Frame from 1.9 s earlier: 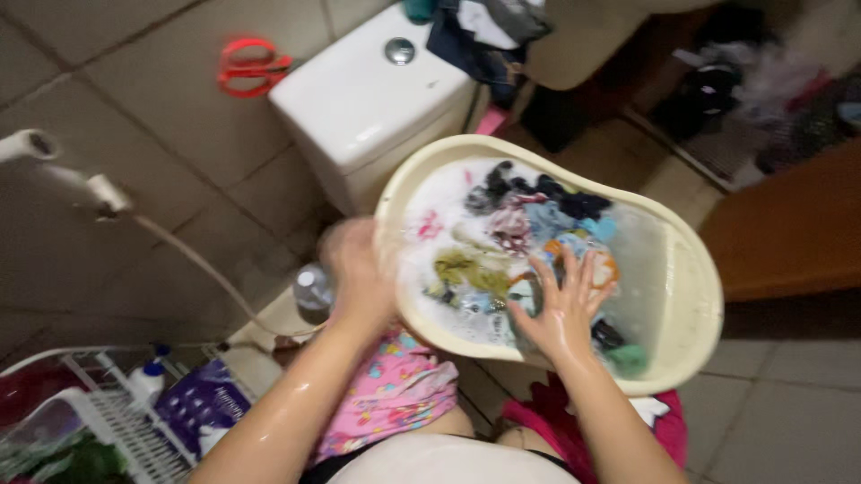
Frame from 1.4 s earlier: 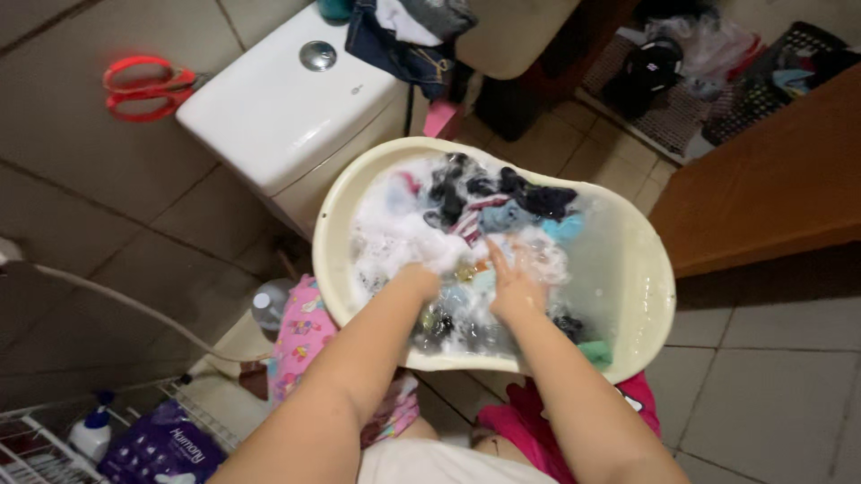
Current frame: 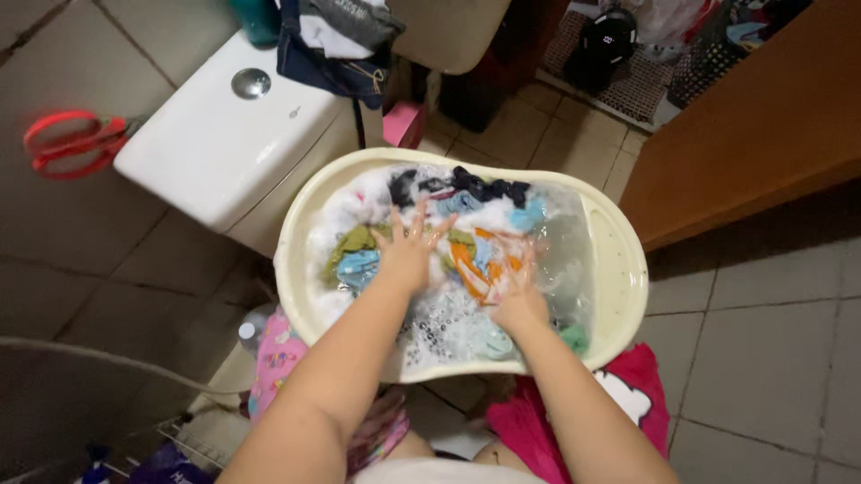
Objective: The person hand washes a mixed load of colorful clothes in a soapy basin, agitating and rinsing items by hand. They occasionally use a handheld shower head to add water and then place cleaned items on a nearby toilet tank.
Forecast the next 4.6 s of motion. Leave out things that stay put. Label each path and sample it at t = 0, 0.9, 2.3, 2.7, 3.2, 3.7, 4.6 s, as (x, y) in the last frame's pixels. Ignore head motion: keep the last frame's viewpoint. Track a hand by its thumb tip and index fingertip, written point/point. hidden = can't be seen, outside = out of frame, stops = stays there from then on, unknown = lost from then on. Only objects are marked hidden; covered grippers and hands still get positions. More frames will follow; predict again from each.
olive green garment: (355, 247) (430, 207) (354, 251) stops
orange and white garment: (487, 263) (521, 230) (558, 263) stops
gray-blue garment: (460, 203) (460, 203) (449, 212) (458, 182) (482, 281) (478, 260) (483, 264)
left hand: (440, 283)/(449, 223) (418, 201)/(421, 184) (415, 239)/(414, 212) (427, 204)/(413, 171) (457, 285)/(452, 258) (486, 291)/(484, 274) (456, 245)/(471, 225)
right hand: (482, 307)/(503, 247) (528, 253)/(538, 211) (461, 235)/(465, 216) (500, 184)/(497, 161) (521, 299)/(521, 267) (484, 310)/(489, 277) (496, 283)/(499, 245)

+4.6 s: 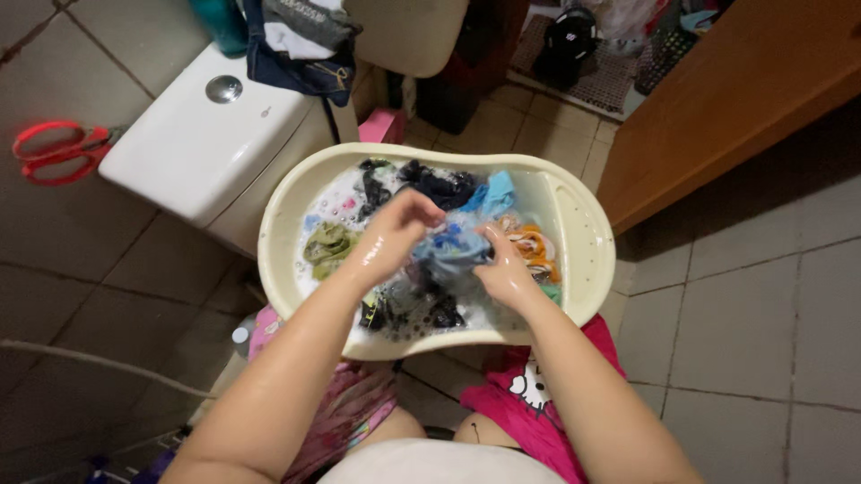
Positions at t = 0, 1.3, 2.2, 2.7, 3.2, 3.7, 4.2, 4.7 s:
olive green garment: (330, 247) (330, 247) (330, 247) (330, 247) (330, 247) (353, 271) (379, 274) (402, 295)
gray-blue garment: (455, 247) (461, 239) (482, 219) (469, 246) (472, 241) (473, 236) (475, 229) (475, 229)
light blue garment with royal blue trim: hidden hidden (487, 148) (454, 226) (450, 213) (426, 230) stops
left hand: (427, 231)/(439, 211) (455, 272)/(462, 255) (482, 168)/(475, 162) (430, 268)/(457, 235) (453, 249)/(444, 228) (330, 224)/(355, 231) (403, 299)/(418, 314) (393, 299)/(394, 306)
right hand: (472, 267)/(471, 231) (480, 285)/(486, 240) (526, 249)/(524, 223) (466, 278)/(469, 234) (482, 263)/(486, 229) (494, 240)/(468, 249) (437, 305)/(440, 316) (416, 306)/(410, 317)

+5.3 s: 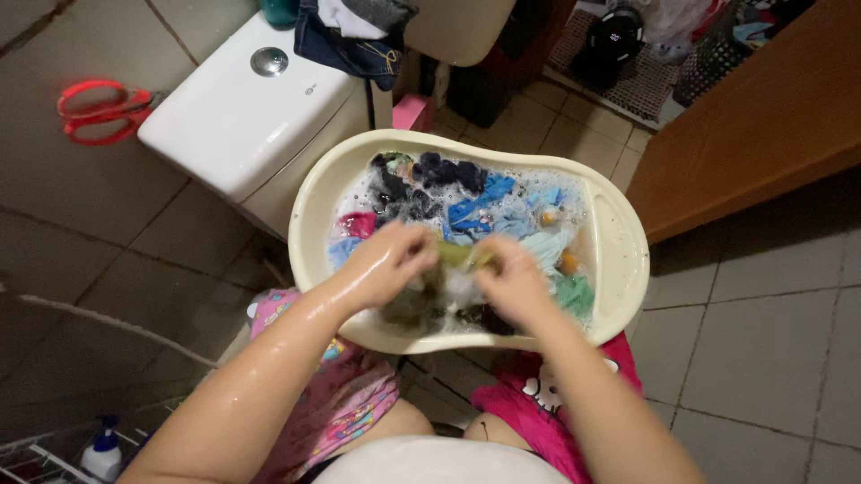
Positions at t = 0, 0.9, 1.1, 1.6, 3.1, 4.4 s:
olive green garment: (451, 258) (494, 259) (537, 253) stops
left hand: (432, 259)/(428, 249) (410, 219)/(413, 209) (409, 220)/(420, 233) (387, 212)/(396, 225) (376, 199)/(390, 200) (393, 267)/(411, 284)
right hand: (480, 271)/(478, 247) (546, 271)/(553, 250) (491, 253)/(476, 254) (474, 246)/(467, 260) (466, 245)/(466, 242) (477, 268)/(457, 284)

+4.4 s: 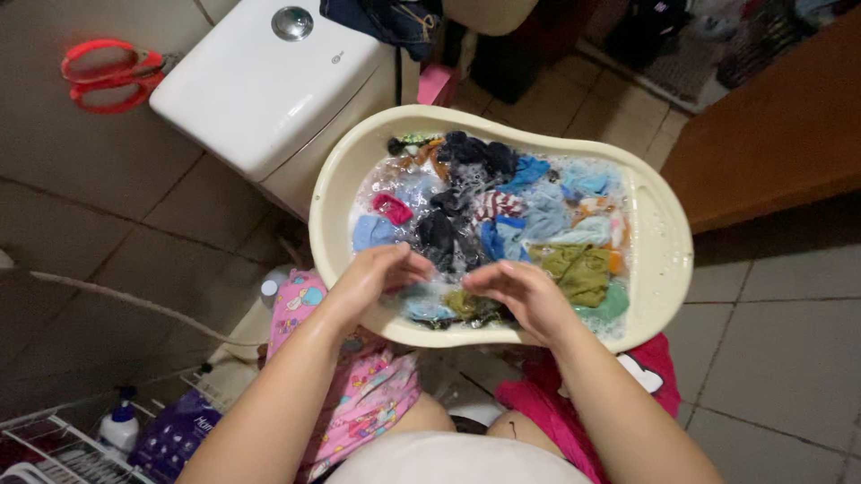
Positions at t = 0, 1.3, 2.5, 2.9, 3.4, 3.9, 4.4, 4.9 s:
left hand: (409, 262)/(427, 280) (387, 274)/(394, 273) (501, 244)/(524, 250) (528, 303)/(537, 310) (495, 274)/(491, 269) (581, 228)/(584, 191) (563, 209)/(574, 212) (624, 226)/(640, 226)
right hand: (498, 268)/(476, 284) (420, 258)/(410, 261) (589, 271)/(567, 280) (544, 278)/(530, 286) (531, 310)/(532, 293) (511, 289)/(534, 240) (529, 299)/(542, 266) (596, 308)/(605, 279)

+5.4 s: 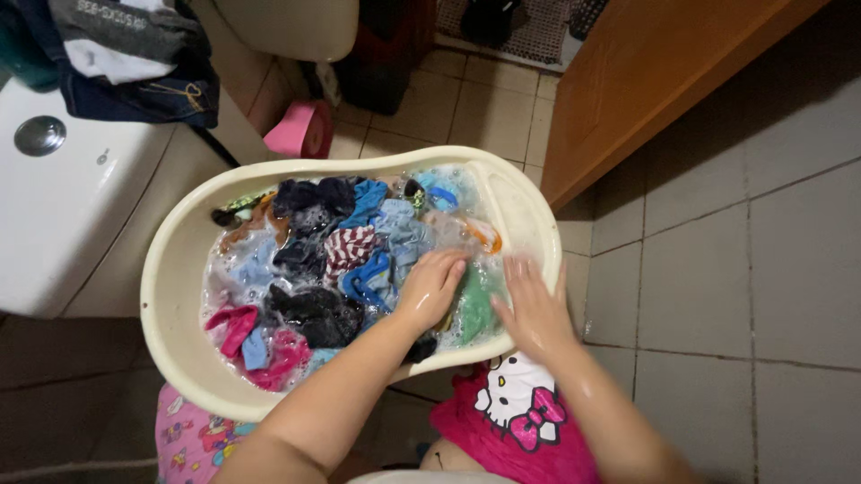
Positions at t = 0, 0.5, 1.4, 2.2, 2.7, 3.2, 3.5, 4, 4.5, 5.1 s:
olive green garment: (422, 299) (422, 299) (422, 299) (422, 299) (430, 247) (425, 283) (423, 305) (423, 305) (423, 305) hidden
gray-blue garment: (401, 235) (401, 235) (401, 235) (388, 222) (373, 209) (426, 257) (442, 244) hidden hidden hidden
maroon and white striped garment: (350, 249) (350, 249) (350, 249) hidden hidden (276, 282) (368, 314) (379, 291) (350, 290) (350, 290)
light blue garment with royal blue trim: (367, 282) (367, 282) (367, 282) (349, 271) (334, 262) (266, 212) (330, 263) hidden hidden (380, 235)
teal blue garment: (366, 202) (366, 202) (366, 202) (334, 195) (308, 189) (238, 203) (234, 247) (234, 247) (255, 246) (272, 246)
left hand: (460, 267)/(464, 260) (451, 234)/(456, 222) (509, 323)/(510, 319) (375, 244)/(364, 225) (346, 246)/(330, 214) (279, 236)/(263, 231) (336, 311)/(337, 302) (395, 291)/(386, 271) (334, 243)/(335, 217) (375, 255)/(363, 222)
right hand: (495, 299)/(508, 257) (573, 192)/(595, 187) (609, 346)/(610, 340) (411, 281)/(409, 237) (422, 245)/(431, 219) (454, 257)/(464, 234) (405, 348)/(421, 306) (403, 319)/(400, 298) (418, 262)/(402, 192) (427, 347)/(418, 273)

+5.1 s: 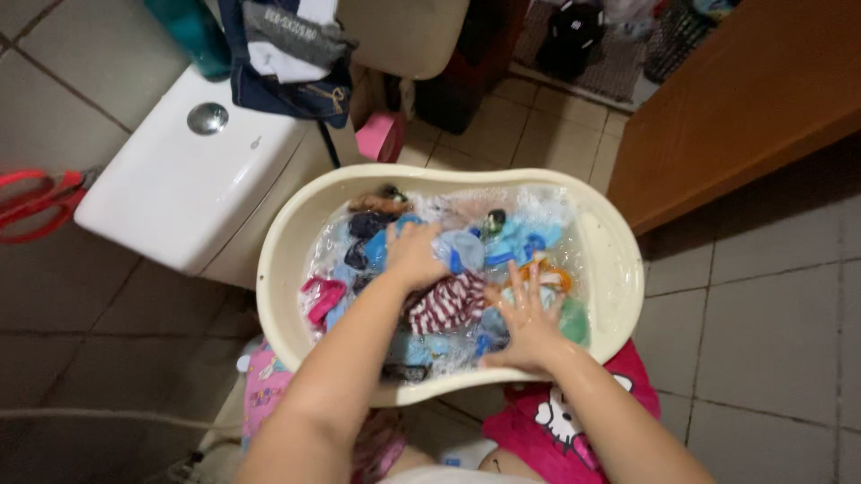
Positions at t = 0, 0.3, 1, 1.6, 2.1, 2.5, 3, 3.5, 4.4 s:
gray-blue garment: hidden hidden hidden (499, 249) (520, 252) stops
maroon and white striped garment: (447, 304) (457, 284) (461, 299) (445, 285) (437, 305) (457, 276) (458, 285) stops
light blue garment with royal blue trim: (457, 250) (411, 286) hidden hidden hidden hidden (408, 284) stops
left hand: (447, 268)/(438, 236) (412, 299)/(403, 266) (460, 271)/(466, 225) (405, 289)/(397, 239) (401, 328)/(415, 284) (423, 281)/(427, 252) outside outside (119, 460)/outside
right hand: (490, 364)/(486, 290) (496, 308)/(503, 257) (510, 341)/(501, 263) (513, 298)/(507, 255) (449, 355)/(449, 274) (462, 312)/(479, 265) (507, 314)/(507, 316) (487, 314)/(496, 304) (492, 317)/(501, 308)

